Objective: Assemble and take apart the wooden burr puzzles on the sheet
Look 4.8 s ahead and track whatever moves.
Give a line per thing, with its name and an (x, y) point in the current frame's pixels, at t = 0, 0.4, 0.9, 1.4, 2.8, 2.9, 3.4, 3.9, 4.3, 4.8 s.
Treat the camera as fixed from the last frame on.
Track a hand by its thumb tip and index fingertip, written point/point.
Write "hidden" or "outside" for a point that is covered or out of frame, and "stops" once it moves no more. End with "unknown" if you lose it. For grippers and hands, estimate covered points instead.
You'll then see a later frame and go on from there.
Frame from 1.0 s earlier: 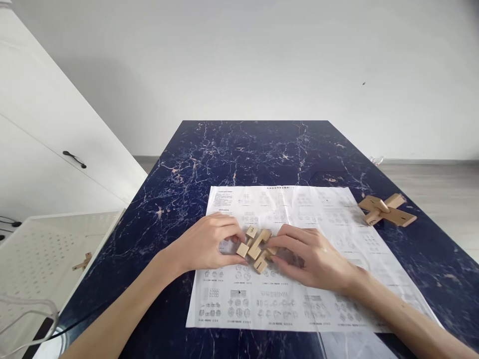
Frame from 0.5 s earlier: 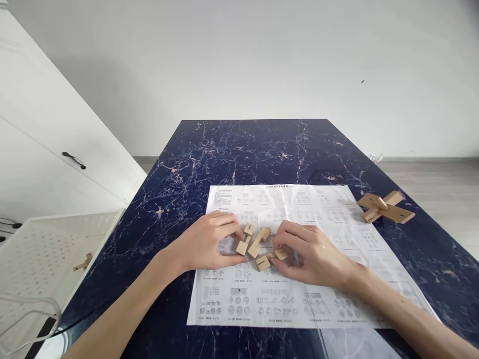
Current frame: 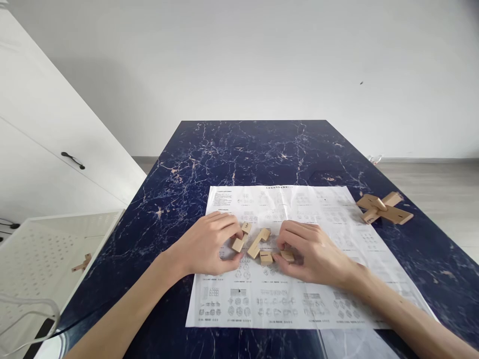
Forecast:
notched wooden bar marked 1: (274, 257) (272, 257) (278, 257) (278, 257) (273, 252) (272, 254) (258, 225) (247, 211) stops
notched wooden bar marked 2: (258, 242) (258, 242) (258, 242) (258, 242) (258, 242) (258, 242) (258, 242) (258, 247) (282, 227) (285, 220)
notched wooden bar marked 3: (242, 236) (241, 235) (236, 226) (242, 218) (247, 222) (247, 222) (247, 222) (247, 222) (247, 222) (252, 228)
left hand: (240, 252)/(241, 243) (240, 250)/(238, 236) (241, 232)/(235, 231) (242, 224)/(239, 226) (258, 245)/(250, 246) (273, 270)/(256, 256) (251, 231)/(247, 246) (245, 214)/(247, 230) (249, 217)/(250, 235) (237, 214)/(240, 243)
right hand: (280, 251)/(285, 255) (279, 246)/(282, 248) (284, 232)/(281, 237) (284, 233)/(282, 238) (274, 257)/(269, 245) (273, 261)/(268, 248) (277, 244)/(276, 226) (266, 265)/(254, 245) (277, 229)/(276, 221) (266, 265)/(247, 253)

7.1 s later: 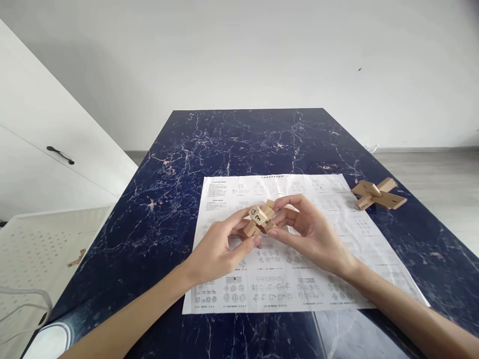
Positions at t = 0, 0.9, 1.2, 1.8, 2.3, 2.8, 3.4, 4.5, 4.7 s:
notched wooden bar marked 1: (257, 223) (267, 236) (250, 233) (250, 249) (265, 243) (239, 209) (242, 208) (262, 235) (260, 233)
notched wooden bar marked 2: (272, 204) (272, 204) (272, 204) (272, 204) (272, 204) (272, 204) (278, 207) (276, 242) (275, 241)
notched wooden bar marked 3: (262, 219) (258, 232) (258, 227) (256, 237) (263, 236) (234, 205) (233, 206) (259, 228) (258, 226)
left hand: (263, 240)/(267, 207) (264, 240)/(267, 240) (256, 224)/(256, 234) (264, 231)/(256, 239) (273, 264)/(272, 226) (248, 214)/(246, 202) (255, 224)/(241, 197) (271, 261)/(266, 215) (271, 260)/(265, 214)
right hand: (268, 231)/(276, 212) (269, 249)/(267, 231) (258, 242)/(260, 245) (263, 244)/(270, 266) (273, 228)/(278, 255) (291, 196)/(293, 205) (285, 200)/(285, 215) (283, 235)/(272, 244) (283, 235)/(269, 245)

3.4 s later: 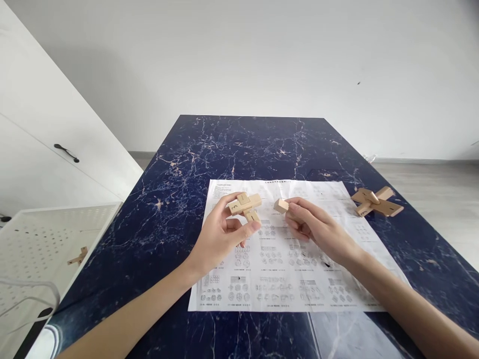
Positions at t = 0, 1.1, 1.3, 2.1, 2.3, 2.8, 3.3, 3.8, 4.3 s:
notched wooden bar marked 1: (249, 208) (268, 235) (266, 232) (274, 240) (272, 239) (271, 248) (268, 243) (269, 241) (268, 237)
notched wooden bar marked 2: (284, 207) (283, 239) (283, 238) (278, 246) (277, 244) (269, 242) (270, 249) (268, 247) (268, 224)
notched wooden bar marked 3: (245, 204) (268, 226) (266, 224) (271, 234) (270, 231) (272, 235) (270, 241) (269, 240) (271, 234)
left hand: (262, 224)/(248, 198) (276, 259)/(272, 216) (276, 259)/(271, 215) (281, 270)/(277, 222) (281, 272)/(278, 221) (286, 282)/(280, 228) (278, 272)/(279, 224) (278, 269)/(280, 218) (276, 257)/(271, 212)
right hand: (290, 203)/(289, 217) (288, 235)/(277, 243) (288, 234)/(275, 244) (277, 252)/(281, 260) (282, 233)/(282, 257) (277, 240)/(274, 235) (275, 237)/(289, 255) (278, 232)/(294, 254) (279, 237)/(286, 249)

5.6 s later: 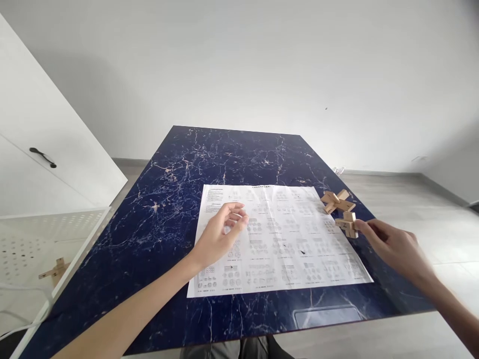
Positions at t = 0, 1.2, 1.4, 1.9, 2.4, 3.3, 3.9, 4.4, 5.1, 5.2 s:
flat slotted wooden slat marked 1: (335, 199) (335, 199) (335, 199) (335, 199) (335, 199) (335, 199) (335, 199) (334, 198) (333, 195) (325, 188)
flat slotted wooden slat marked 2: (338, 200) (338, 200) (338, 200) (338, 200) (338, 200) (338, 200) (338, 200) (336, 199) (334, 197) (326, 189)
flat slotted wooden slat marked 3: (339, 203) (339, 203) (339, 203) (339, 203) (339, 203) (339, 203) (339, 203) (337, 200) (334, 197) (327, 190)
left hand: (249, 219)/(246, 209) (242, 214)/(242, 213) (242, 214)/(242, 213) (238, 209)/(237, 209) (236, 208)/(234, 207) (236, 210)/(234, 208) (235, 211)/(234, 208) (237, 213)/(236, 209) stops
right hand: (356, 223)/(363, 237) (349, 198)/(354, 192) (326, 207)/(323, 197) (294, 206)/(288, 199) (294, 208)/(288, 204) (294, 209)/(287, 205) (294, 209)/(288, 206) (319, 201)/(314, 196) (339, 194)/(342, 204) (332, 191)/(332, 198)

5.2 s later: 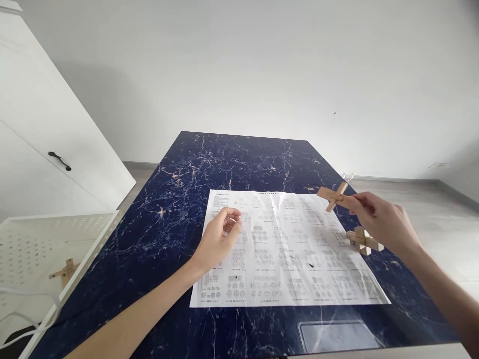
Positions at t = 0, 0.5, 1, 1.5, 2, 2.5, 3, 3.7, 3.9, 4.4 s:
flat slotted wooden slat marked 1: (336, 196) (257, 216) (261, 225) (262, 221) (241, 216) (258, 228) (258, 228) (258, 220) stops
flat slotted wooden slat marked 2: (337, 197) (257, 231) (255, 234) (255, 233) (249, 228) (258, 238) (257, 236) (257, 230) stops
flat slotted wooden slat marked 3: (338, 198) (254, 224) (253, 229) (254, 225) (250, 222) (255, 234) (254, 233) (255, 228) stops
left hand: (244, 221)/(243, 219) (263, 248)/(251, 207) (263, 254)/(253, 211) (266, 251)/(253, 210) (266, 248)/(253, 211) (273, 266)/(262, 214) (272, 270)/(263, 210) (270, 256)/(267, 218) (271, 255)/(267, 220) (271, 261)/(264, 218)
right hand: (343, 201)/(344, 208) (270, 224)/(267, 226) (266, 237)/(264, 240) (266, 234)/(264, 236) (269, 231)/(261, 233) (268, 225)/(275, 249) (268, 228)/(272, 250) (269, 222)/(271, 245) stops

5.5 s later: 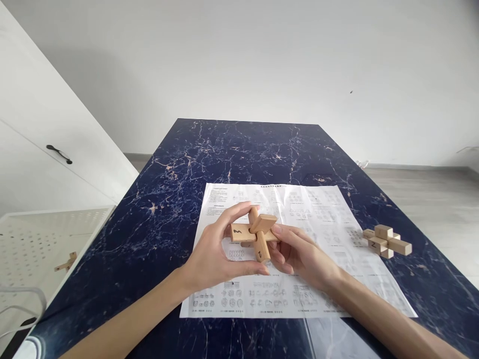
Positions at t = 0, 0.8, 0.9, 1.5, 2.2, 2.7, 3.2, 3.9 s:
flat slotted wooden slat marked 1: (263, 223) (262, 237) (263, 237) (216, 200) (212, 204) stops
flat slotted wooden slat marked 2: (260, 237) (258, 218) (261, 216) (273, 209) (259, 232) (265, 240) (268, 233) (271, 227)
flat slotted wooden slat marked 3: (251, 233) (251, 224) (253, 219) (267, 204) (254, 226) (257, 237) (253, 229) (247, 222)
left hand: (273, 277)/(255, 205) (267, 254)/(269, 237) (264, 248)/(268, 240) (219, 200)/(217, 194) (248, 223)/(252, 227) (254, 230)/(256, 235) (251, 223)/(251, 231) (242, 216)/(243, 224)
right hand: (271, 225)/(278, 257) (270, 221)/(270, 246) (272, 218)/(271, 243) (285, 206)/(280, 228) (268, 232)/(269, 244) (256, 246)/(261, 238) (258, 238)/(262, 232) (263, 231)/(264, 226)

